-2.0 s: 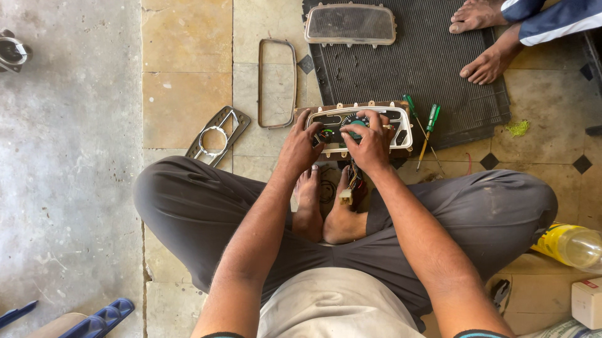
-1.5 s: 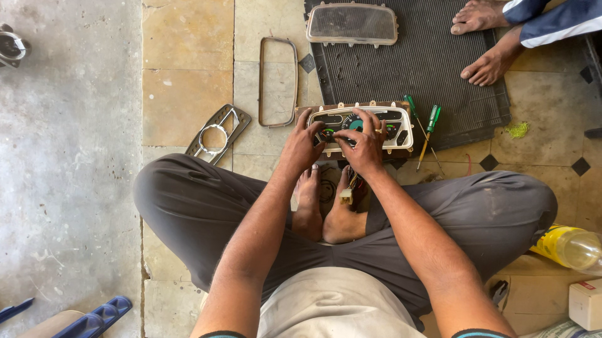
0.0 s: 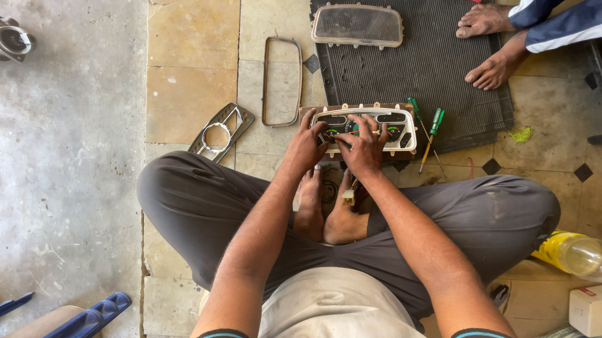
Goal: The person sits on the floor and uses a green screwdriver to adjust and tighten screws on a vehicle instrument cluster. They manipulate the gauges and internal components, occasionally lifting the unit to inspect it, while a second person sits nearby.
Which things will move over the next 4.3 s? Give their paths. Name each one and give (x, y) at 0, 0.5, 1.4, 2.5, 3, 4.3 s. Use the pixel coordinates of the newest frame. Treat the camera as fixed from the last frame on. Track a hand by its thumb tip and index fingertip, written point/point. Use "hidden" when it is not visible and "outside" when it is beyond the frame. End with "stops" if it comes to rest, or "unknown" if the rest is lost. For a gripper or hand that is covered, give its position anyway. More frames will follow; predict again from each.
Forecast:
green-handled screwdriver with steel shaft: (423, 127) (423, 127) (423, 127) (415, 121) (462, 84) (355, 132)
right hand: (337, 143)/(336, 138) (365, 122)/(365, 116) (432, 132)/(436, 131) (413, 134)/(416, 129) (421, 102)/(423, 98) (349, 134)/(348, 122)

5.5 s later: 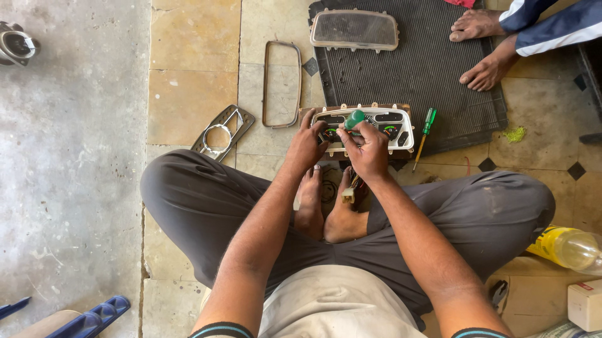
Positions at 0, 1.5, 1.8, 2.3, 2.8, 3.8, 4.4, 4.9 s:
green-handled screwdriver with steel shaft: (348, 125) (356, 113) (373, 106) (372, 99) (346, 113) (351, 111) (357, 114) (352, 115)
left hand: (327, 146)/(325, 125) (332, 148)/(330, 125) (346, 140)/(346, 117) (342, 128)/(344, 106) (322, 140)/(321, 119) stops
right hand: (340, 132)/(345, 129) (350, 128)/(351, 124) (360, 120)/(364, 118) (359, 112)/(362, 108) (335, 123)/(336, 116) (343, 122)/(343, 116) (345, 119)/(348, 115) (343, 122)/(343, 118)

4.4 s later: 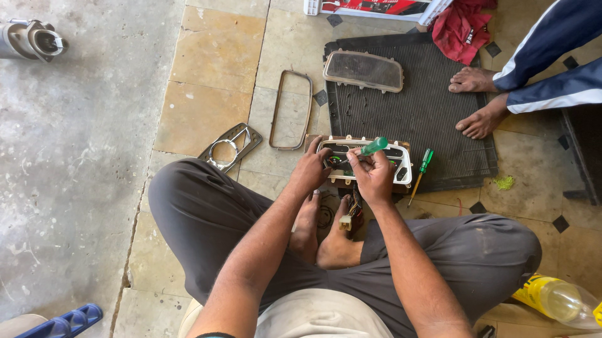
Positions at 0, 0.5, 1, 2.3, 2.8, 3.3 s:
green-handled screwdriver with steel shaft: (363, 151) (359, 151) (358, 147) (392, 140) (430, 119) (470, 144)
left hand: (329, 172)/(329, 152) (329, 172)/(329, 153) (328, 173)/(329, 153) (268, 142)/(260, 143) (257, 235)/(252, 235) (260, 231)/(254, 232)
right hand: (352, 154)/(355, 151) (350, 157)/(350, 153) (349, 156)/(348, 147) (370, 146)/(375, 144) (395, 122)/(402, 120) (436, 143)/(442, 145)

